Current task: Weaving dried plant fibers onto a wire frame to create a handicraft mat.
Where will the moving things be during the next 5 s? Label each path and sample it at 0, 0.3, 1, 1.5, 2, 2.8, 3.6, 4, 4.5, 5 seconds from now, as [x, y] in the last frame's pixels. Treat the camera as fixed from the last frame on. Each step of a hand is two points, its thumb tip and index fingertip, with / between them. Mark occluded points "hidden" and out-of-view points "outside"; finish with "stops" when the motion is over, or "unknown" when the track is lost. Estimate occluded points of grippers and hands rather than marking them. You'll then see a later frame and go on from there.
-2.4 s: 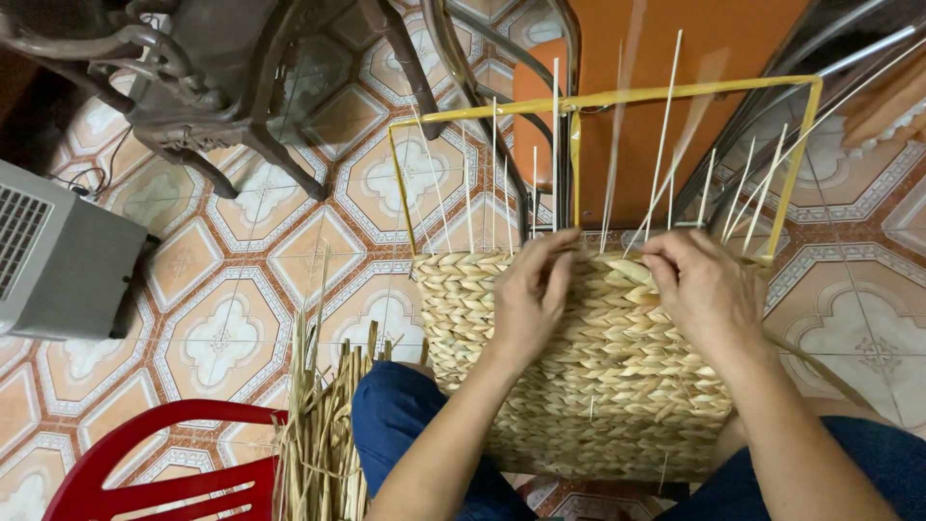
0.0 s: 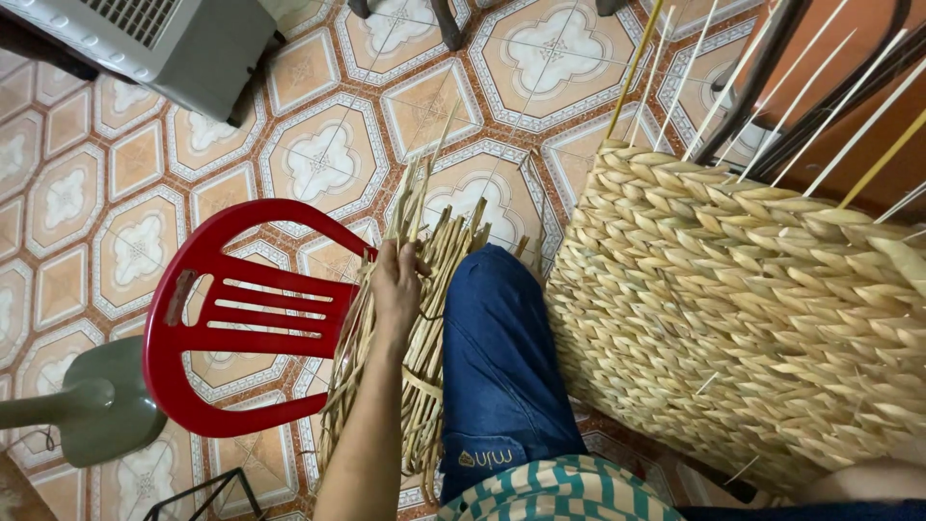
woven mat on yellow wire frame: hidden [752, 279] [831, 303] [831, 303] [831, 303] [831, 303] [830, 304] [830, 302] [814, 306] [847, 314]
thin dried fiber strand: [394, 275] [543, 258] [728, 326] [736, 307] [793, 286] [820, 285] outside [922, 255] outside outside
left hand: [405, 246]/[417, 246] [553, 272]/[565, 269] [742, 404]/[718, 400] [687, 240]/[702, 232] [772, 291]/[782, 285] [782, 276]/[803, 246] [883, 241]/[872, 236] [871, 261]/[865, 257] [877, 223]/[873, 219] [904, 243]/[885, 245]

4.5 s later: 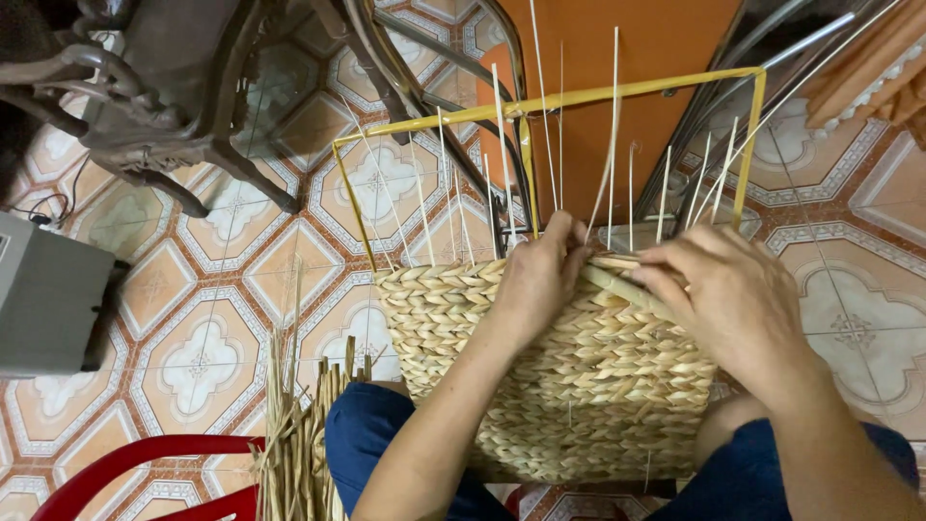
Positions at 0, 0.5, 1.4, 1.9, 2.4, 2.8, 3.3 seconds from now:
thin dried fiber strand: [619, 262] [631, 271] [654, 289] [622, 284] [649, 253] [719, 227] [670, 202]
wide dried fiber strand: [644, 297] [744, 206] [670, 253] [759, 251] [818, 260] [800, 292] [686, 308]
left hand: [579, 247]/[576, 244] [602, 251]/[597, 256] [622, 251]/[630, 249] [611, 237]/[606, 222] [637, 259]/[635, 258] [615, 257]/[611, 251] [626, 247]/[623, 249]
right hand: [636, 281]/[646, 259] [633, 272]/[643, 253] [691, 251]/[698, 243] [627, 294]/[638, 267] [673, 258]/[647, 253] [656, 252]/[649, 248] [677, 234]/[657, 234]

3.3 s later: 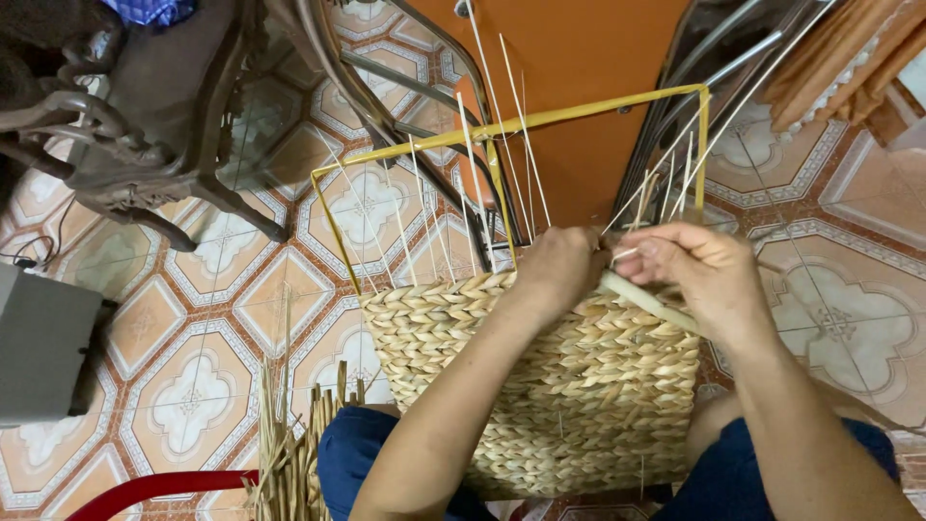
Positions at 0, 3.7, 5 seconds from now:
woven mat on yellow wire frame: [532, 340] [564, 317] [556, 328]
thin dried fiber strand: [644, 210] hidden [687, 245]
wide dried fiber strand: [666, 311] [674, 268] [728, 299]
thin white stick: hidden [401, 296] [798, 240]
left hand: [605, 255]/[603, 257] [425, 366]/[426, 354] [639, 279]/[638, 262]
right hand: [649, 240]/[630, 241] [694, 238]/[689, 232] [901, 133]/[894, 149]

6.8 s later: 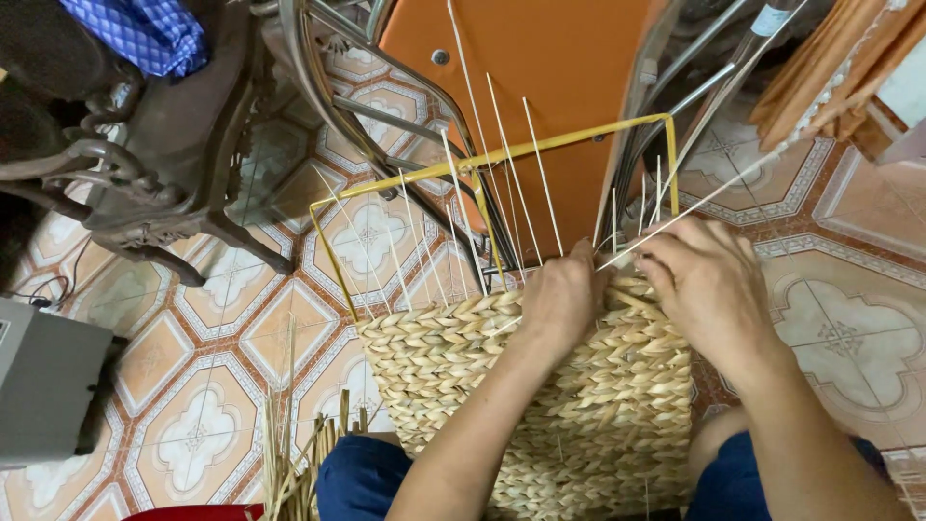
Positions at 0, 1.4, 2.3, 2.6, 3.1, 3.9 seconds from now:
thin dried fiber strand: [637, 300] [648, 324] [656, 324] [652, 329] stops
wide dried fiber strand: hidden [684, 274] [723, 274] [714, 274] [761, 273] [756, 280]
thin white stick: [702, 203] [639, 124] stops
thin white stick: hidden hidden [750, 179] [742, 191] [630, 150] [650, 154]
left hand: [603, 273]/[595, 271] [552, 259]/[564, 250] [618, 305]/[635, 275] [618, 301]/[621, 290] [604, 281]/[605, 237] [609, 252]/[608, 259]
right hand: [639, 269]/[641, 255] [695, 270]/[699, 256] [715, 223]/[703, 201] [702, 222]/[691, 220] [613, 268]/[620, 270] [623, 310]/[636, 304]

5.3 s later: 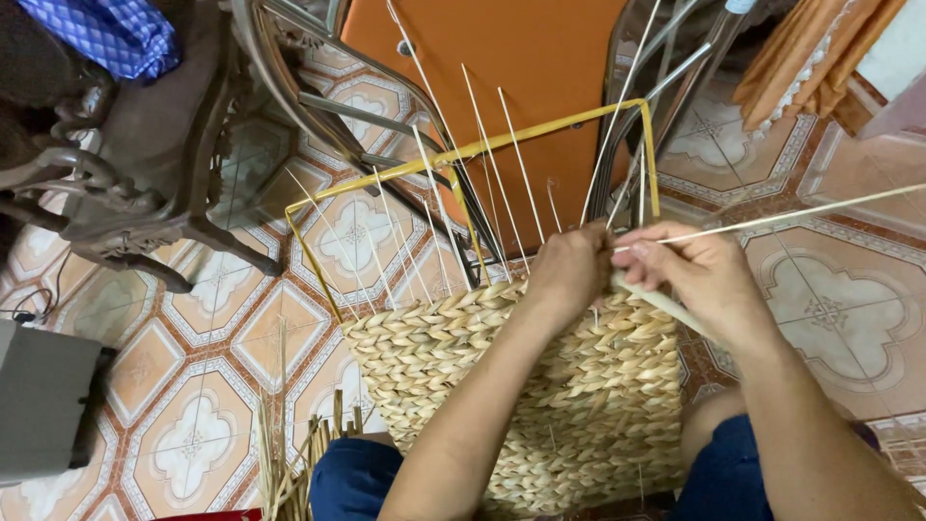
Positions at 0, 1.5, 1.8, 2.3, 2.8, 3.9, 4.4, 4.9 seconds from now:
thin dried fiber strand: hidden [661, 286] [649, 293] [649, 303] [655, 267] [660, 200] [662, 193] [772, 222]
wide dried fiber strand: [680, 311] [775, 168] [739, 201] [700, 259] [806, 273] [724, 280] [725, 284] [760, 300]
thin white stick: [774, 219] [554, 102] stops
left hand: [614, 252]/[612, 257] [626, 255]/[626, 264] [628, 245]/[627, 253] [622, 234]/[631, 238] [633, 240]/[639, 233] [656, 239]/[638, 254] [650, 231]/[652, 239] [658, 240]/[652, 224]
right hand: [646, 247]/[628, 237] [661, 249]/[649, 239] [646, 252]/[637, 247] [678, 264]/[699, 266] [682, 283]/[679, 275] [669, 221]/[648, 198] [693, 199]/[679, 194] [828, 183]/[796, 197]

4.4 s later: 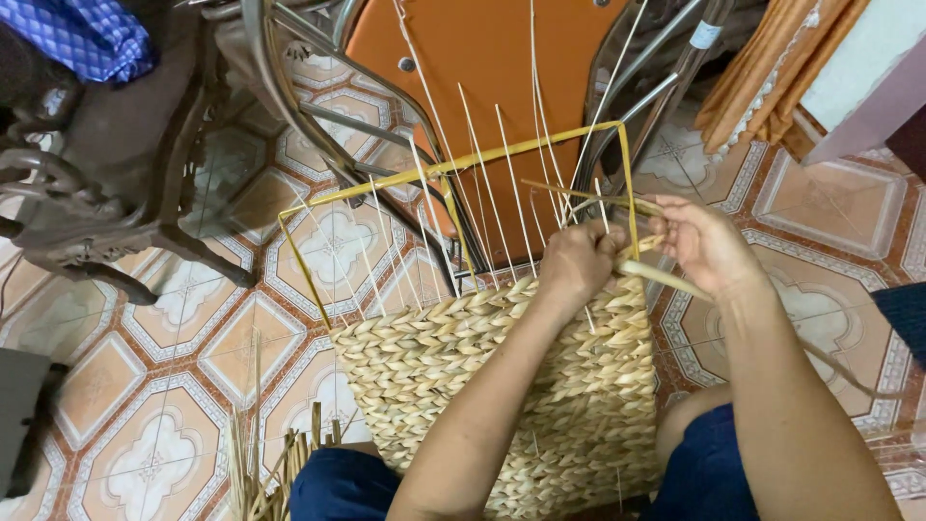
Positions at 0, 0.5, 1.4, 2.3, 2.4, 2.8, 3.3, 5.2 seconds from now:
thin dried fiber strand: [629, 205] [726, 232] [654, 315] [659, 257] [702, 274] [577, 276] [605, 359] hidden
wide dried fiber strand: [687, 288] [719, 300] [689, 300] [584, 234] [576, 238] [547, 252] [681, 132] hidden
left hand: [620, 239]/[622, 247] [628, 246]/[623, 232] [628, 265]/[628, 249] [615, 275]/[609, 261] [609, 293]/[612, 286] [608, 294]/[626, 284] [630, 253]/[631, 263] outside
right hand: [657, 211]/[644, 207] [771, 198]/[746, 210] [645, 258]/[644, 241] [637, 271]/[635, 244] [633, 269]/[628, 243] [629, 254]/[627, 245] [645, 248]/[635, 238] unknown

